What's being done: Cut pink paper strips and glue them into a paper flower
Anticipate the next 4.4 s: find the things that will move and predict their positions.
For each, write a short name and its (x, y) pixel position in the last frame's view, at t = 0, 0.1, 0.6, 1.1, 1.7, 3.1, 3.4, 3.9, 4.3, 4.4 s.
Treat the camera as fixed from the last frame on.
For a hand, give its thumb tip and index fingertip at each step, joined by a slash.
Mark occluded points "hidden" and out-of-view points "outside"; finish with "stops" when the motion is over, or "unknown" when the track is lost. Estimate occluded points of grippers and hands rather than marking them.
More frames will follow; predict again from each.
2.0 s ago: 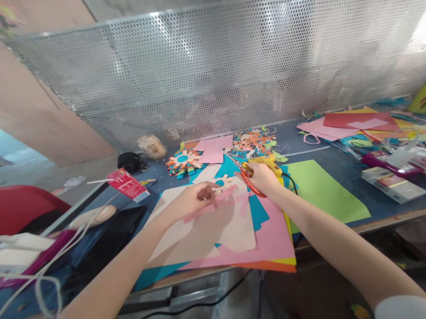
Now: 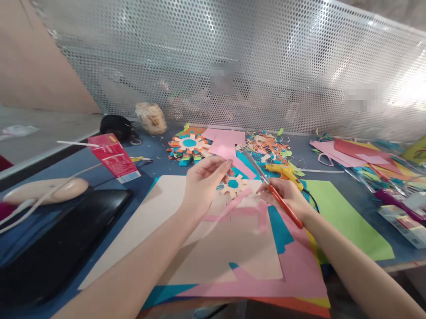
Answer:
pink paper strip: (234, 160) (233, 160) (227, 152) (227, 154) (226, 153) (226, 154) (225, 153) (225, 153) (229, 157) (229, 155)
left hand: (234, 163)/(231, 165) (232, 162)/(230, 163) (235, 166)/(226, 155) (235, 167)/(226, 154) (234, 164)/(224, 155) (233, 165)/(223, 156) (231, 165)/(224, 156) (231, 165)/(225, 156) (237, 167)/(230, 156) (237, 168)/(230, 158)

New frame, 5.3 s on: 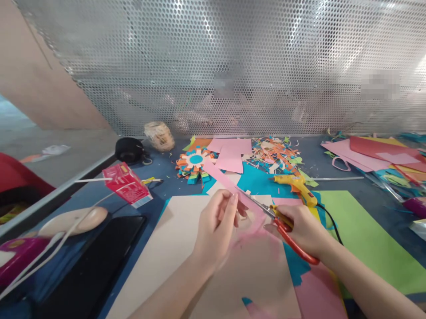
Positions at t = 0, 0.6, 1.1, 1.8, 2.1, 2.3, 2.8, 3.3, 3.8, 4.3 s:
pink paper strip: (232, 187) (233, 194) (232, 196) (236, 197) (236, 197) (236, 198) (237, 200) (237, 200) (239, 202) (240, 205)
left hand: (236, 196)/(239, 207) (238, 203)/(243, 218) (240, 206)/(245, 223) (242, 208)/(249, 224) (242, 207)/(247, 226) (242, 206)/(247, 223) (236, 201)/(241, 211) (238, 201)/(242, 213) (240, 203)/(243, 218) (236, 201)/(241, 214)
right hand: (264, 228)/(289, 227) (265, 236)/(286, 232) (267, 237)/(288, 233) (268, 238)/(288, 234) (265, 239)/(288, 235) stops

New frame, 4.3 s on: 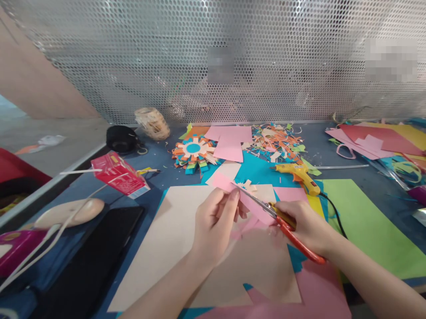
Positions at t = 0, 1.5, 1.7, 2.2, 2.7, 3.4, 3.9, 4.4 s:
scissors with red and yellow handles: (279, 218) (278, 218) (278, 217) (277, 217) (278, 216) (292, 199) (290, 190) (287, 190)
pink paper strip: (241, 196) (244, 199) (245, 198) (247, 198) (248, 197) (248, 193) (245, 189) (242, 179)
left hand: (237, 192)/(241, 206) (238, 193)/(243, 215) (240, 194)/(243, 216) (243, 195)/(247, 217) (247, 197)/(251, 219) (242, 185)/(243, 200) (242, 186)/(240, 182) (248, 184)/(241, 183)
right hand: (269, 228)/(288, 227) (267, 227)/(290, 226) (265, 228)/(289, 226) (263, 227)/(287, 226) (263, 226)/(285, 224) (276, 203)/(284, 207) (272, 195)/(278, 193) unknown

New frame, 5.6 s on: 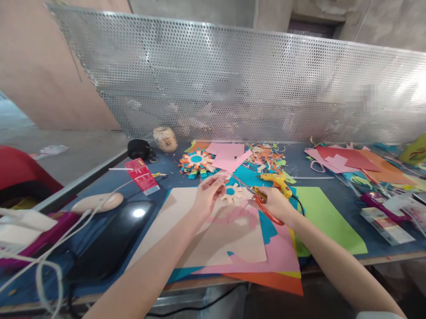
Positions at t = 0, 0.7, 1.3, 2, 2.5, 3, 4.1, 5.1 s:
scissors with red and yellow handles: (258, 196) (258, 196) (257, 196) (270, 184) (273, 181) (275, 182) (250, 181) (215, 196)
pink paper strip: (237, 163) (243, 168) (245, 167) (246, 187) (246, 187) (246, 187) hidden hidden
left hand: (226, 177)/(224, 180) (230, 180)/(229, 184) (231, 181)/(229, 185) (230, 190)/(235, 186) (241, 182)/(236, 175) (235, 165)/(230, 157) (233, 182)/(233, 184) unknown
right hand: (251, 200)/(261, 203) (249, 201)/(261, 204) (247, 202)/(261, 206) (258, 185)/(270, 191) (260, 179)/(268, 185) (259, 182)/(265, 188) (245, 191)/(248, 188) (237, 197)/(233, 184)

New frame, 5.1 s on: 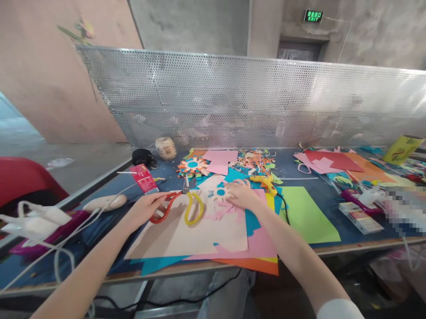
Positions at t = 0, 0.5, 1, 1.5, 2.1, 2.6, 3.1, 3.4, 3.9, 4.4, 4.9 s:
scissors with red and yellow handles: (205, 193) (187, 200) stops
pink paper strip: hidden hidden hidden hidden hidden (232, 174) (230, 184) (221, 184) stops
cream paper flower with blue center: (221, 192) (221, 192) (224, 191) (213, 177) (198, 174) (209, 188) (215, 197) stops
yellow hot glue gun: (265, 182) (265, 182) (265, 182) (265, 182) (265, 182) (265, 182) (265, 182) (264, 181) (263, 166) (239, 170) (238, 171)
right hand: (228, 197)/(225, 186) (227, 195)/(224, 189) (230, 196)/(224, 189) (235, 188)/(233, 176) (228, 186)/(226, 177) (238, 180)/(236, 170) (240, 181)/(238, 174) (258, 181)/(272, 181) (260, 171)/(268, 170) (241, 179)/(247, 175) (241, 180)/(245, 176)

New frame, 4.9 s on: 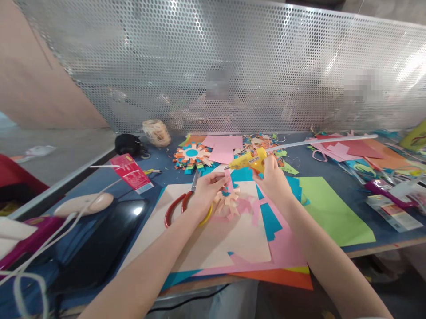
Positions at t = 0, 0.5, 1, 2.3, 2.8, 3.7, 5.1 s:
pink paper strip: (228, 180) (228, 179) (227, 178) (232, 181) (240, 178) (249, 170) (258, 166)
cream paper flower with blue center: (226, 197) (226, 197) (226, 197) (226, 197) (226, 197) (227, 197) (232, 190)
yellow hot glue gun: (252, 160) (252, 159) (254, 159) (276, 170) stops
left hand: (232, 176)/(230, 176) (232, 176)/(230, 176) (232, 176)/(228, 176) (228, 177)/(230, 177) (236, 186)/(240, 188) (229, 195)/(223, 178) (234, 182)/(227, 168)
right hand: (255, 171)/(259, 166) (257, 171)/(259, 166) (258, 169)/(261, 165) (242, 170)/(243, 190) (236, 183)/(243, 187) (248, 173)/(250, 175) (253, 165)/(255, 162)

